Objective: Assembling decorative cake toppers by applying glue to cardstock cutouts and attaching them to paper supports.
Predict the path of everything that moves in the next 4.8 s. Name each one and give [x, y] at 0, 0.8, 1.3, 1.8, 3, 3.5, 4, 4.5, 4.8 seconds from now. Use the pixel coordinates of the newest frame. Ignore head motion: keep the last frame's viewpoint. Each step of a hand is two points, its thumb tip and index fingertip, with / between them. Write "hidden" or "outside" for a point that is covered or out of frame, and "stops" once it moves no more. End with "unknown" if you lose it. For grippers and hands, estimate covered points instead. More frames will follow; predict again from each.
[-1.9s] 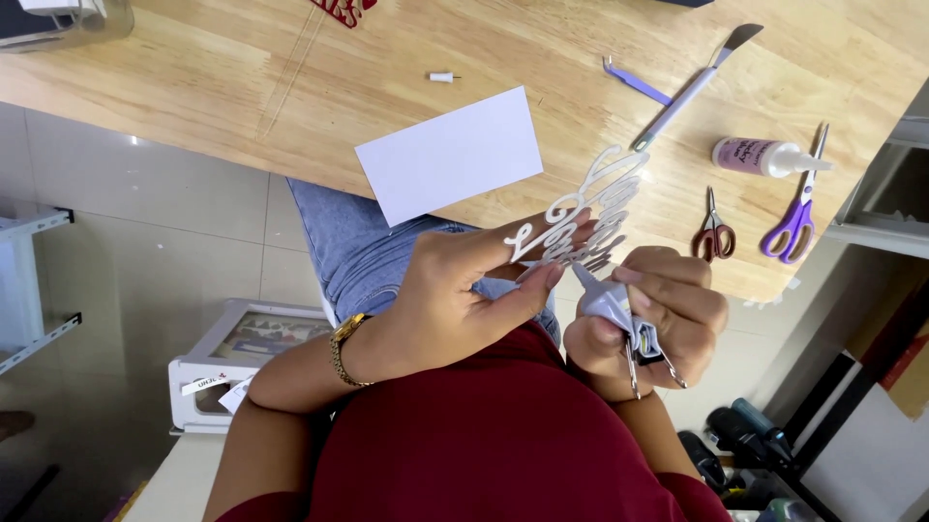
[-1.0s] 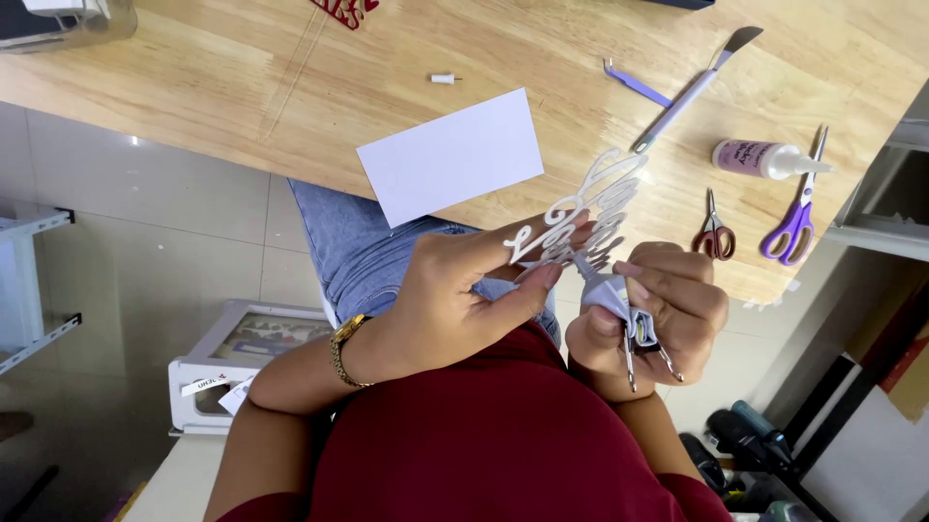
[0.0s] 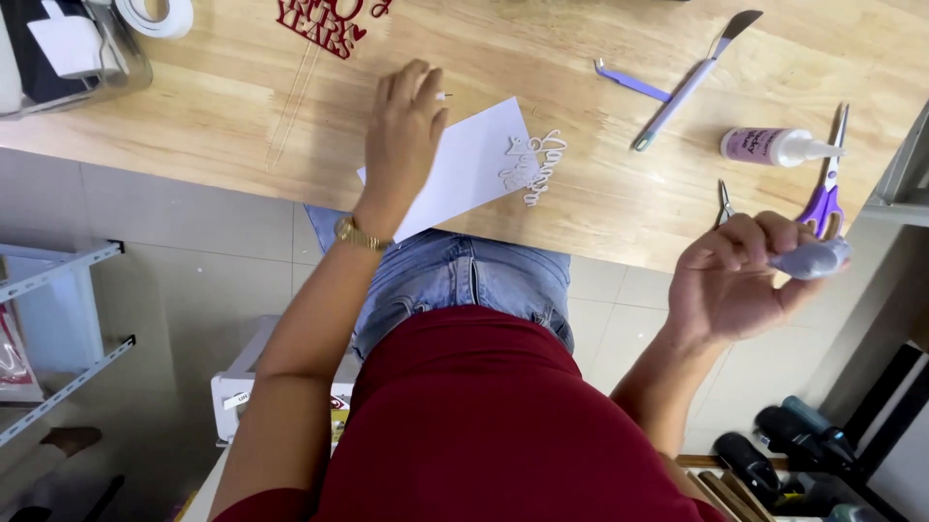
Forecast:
white script lettering cutout: [531, 164] [531, 164] [531, 164] [531, 164] [531, 164] [534, 162] [533, 172] [557, 202] [639, 334]
silver glue tube with binder clip: [810, 260] [673, 231] [677, 231] [687, 245] [651, 118] [693, 50] stops
small white glue cap: [440, 96] [567, 261] [570, 264] [570, 273] [604, 122] hidden hidden hidden hidden
left hand: [445, 113]/[443, 83] [577, 264]/[589, 238] [578, 268]/[589, 243] [573, 269]/[587, 249] [509, 185]/[505, 147] [506, 194]/[496, 152] [506, 192]/[508, 174] [528, 166]/[556, 137] [595, 217]/[643, 191]
right hand: [822, 270]/[811, 244] [707, 238]/[664, 212] [709, 241]/[666, 213] [713, 263]/[675, 229] [648, 107]/[643, 120] [598, 135]/[601, 105] [574, 187]/[572, 161] [626, 183]/[614, 184] [738, 251]/[712, 243]

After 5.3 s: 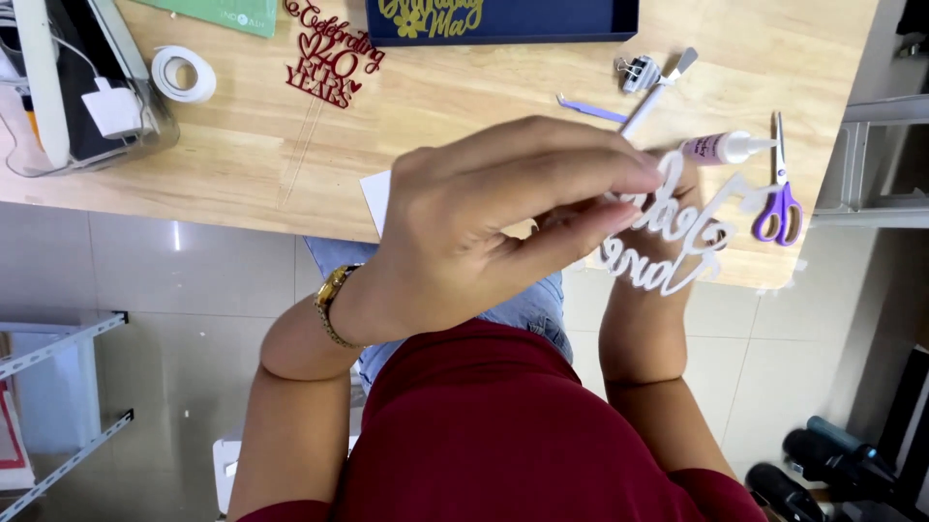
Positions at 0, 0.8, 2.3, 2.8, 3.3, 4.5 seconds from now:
white script lettering cutout: [675, 229] [686, 196] hidden hidden hidden hidden
left hand: [633, 201]/[651, 182] [611, 191]/[629, 185] [578, 168]/[581, 157] [571, 174]/[589, 177] [567, 165]/[579, 160] [569, 190]/[568, 182]
right hand: [753, 166]/[726, 159] [614, 191]/[608, 186] [595, 282]/[625, 272] [646, 243]/[612, 266] [611, 279]/[604, 276] [593, 304]/[588, 276]

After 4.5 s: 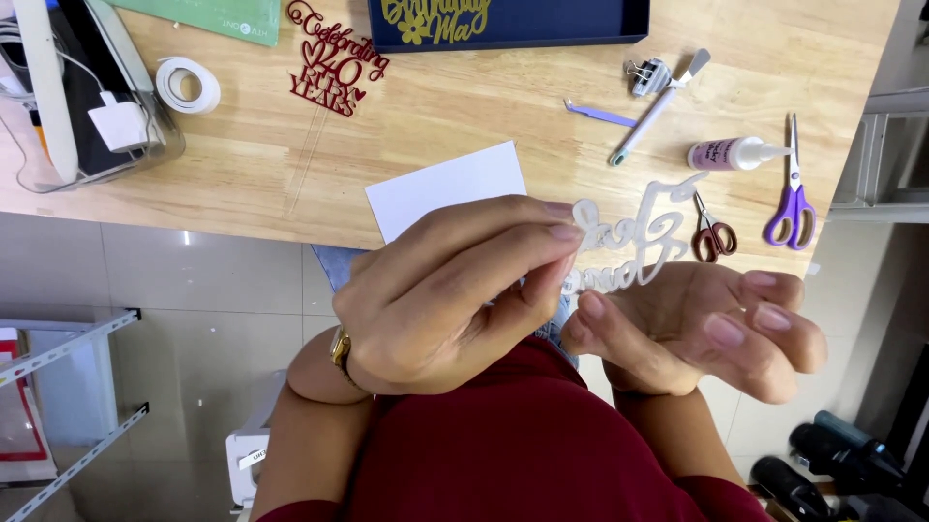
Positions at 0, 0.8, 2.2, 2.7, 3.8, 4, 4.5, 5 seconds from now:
white script lettering cutout: [627, 241] [585, 171] [326, 128] outside [117, 204] [136, 185] [356, 178] [406, 191]
white rectangular paper card: [444, 188] [444, 188] [444, 188] [444, 188] [444, 188] [444, 188] [444, 188] [460, 209]
left hand: [565, 238]/[562, 234] [527, 171]/[524, 146] [299, 146]/[305, 136] [1, 353]/[16, 328] unknown
right hand: [591, 340]/[586, 311] [822, 287]/[753, 238] [569, 133]/[571, 117] [355, 192]/[334, 174] [542, 211]/[554, 184] [541, 213]/[553, 184] [508, 225]/[514, 193] [515, 226]/[519, 200]

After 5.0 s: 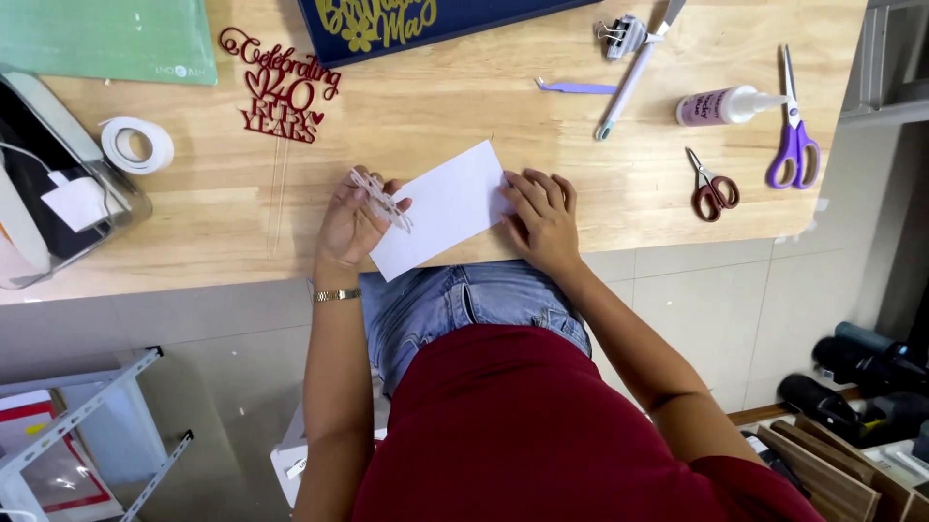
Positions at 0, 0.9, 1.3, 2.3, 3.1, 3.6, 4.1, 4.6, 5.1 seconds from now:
white script lettering cutout: [380, 200] [392, 199] [356, 211] [283, 258] [368, 212] [420, 193] stops
white rectangular paper card: [440, 207] [429, 209] [429, 227] [467, 135] [446, 165] [445, 177] stops
red 40 years cake topper on clear stick: [285, 91] [285, 91] [285, 91] [285, 91] [285, 91] [285, 91] [285, 91] [320, 112] [247, 99]
navy tray with gold birthday lettering: [436, 20] [436, 20] [436, 20] [436, 20] hidden hidden hidden [513, 8] outside
left hand: [363, 187]/[366, 180] [355, 197]/[356, 199] [312, 216]/[313, 210] [241, 269]/[245, 265] [342, 211]/[336, 206] [409, 187]/[403, 174] [313, 186]/[294, 160] [274, 209]/[267, 203] [246, 216]/[255, 203]
right hand: [499, 214]/[498, 187] [439, 271]/[437, 207] [433, 276]/[435, 228] [533, 160]/[536, 148] [457, 218]/[454, 213] [512, 200]/[507, 194] [533, 106]/[525, 82] [509, 9]/[510, 5] outside

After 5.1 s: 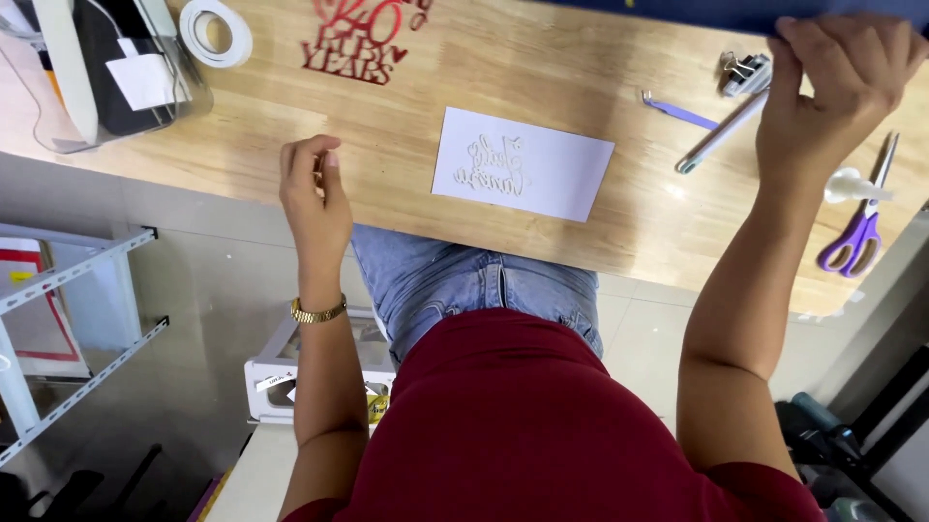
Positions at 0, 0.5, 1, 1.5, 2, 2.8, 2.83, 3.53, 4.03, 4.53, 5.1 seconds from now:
red 40 years cake topper on clear stick: [360, 29] [333, 27] [341, 27] outside [370, 0] [384, 18] stops
navy tray with gold birthday lettering: [740, 12] [671, 26] [508, 5] outside outside outside outside [605, 22] [619, 26] [586, 5] [586, 5]
left hand: [327, 157]/[340, 146] [323, 161]/[329, 150] [347, 174]/[348, 158] [352, 152]/[339, 121] [420, 156]/[395, 112] [546, 62]/[542, 54] [550, 58]/[543, 52] [581, 76]/[577, 80] [561, 85]/[561, 85] [402, 103]/[367, 78] [357, 104]/[347, 97]
right hand: [779, 13]/[781, 23] [684, 67]/[689, 69] [562, 45]/[561, 37] [630, 204]/[627, 199] [670, 233]/[673, 221] [675, 235]/[679, 231] [673, 235]/[679, 230] [670, 233]/[671, 229] [661, 234]/[660, 229] [656, 236]/[646, 231] outside

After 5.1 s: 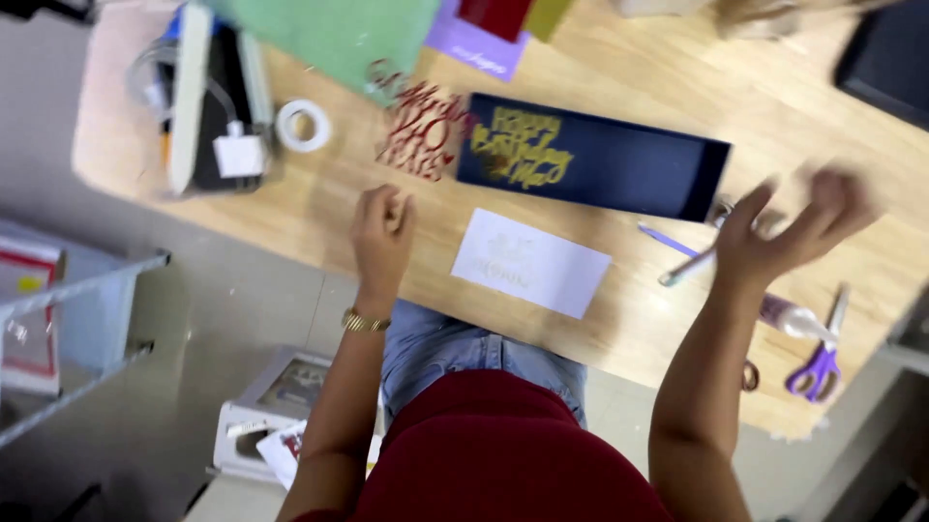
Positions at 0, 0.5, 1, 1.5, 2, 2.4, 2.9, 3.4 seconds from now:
clear lidded container of sticks: [762, 15] [891, 62] outside outside [862, 147] [858, 141] [820, 133] [765, 66]
left hand: [407, 199]/[400, 193] [415, 195]/[401, 170] [648, 155]/[661, 126] [772, 203]/[830, 104] [819, 185]/[863, 75] [789, 178]/[836, 86] [786, 173]/[819, 66] [792, 116]/outside

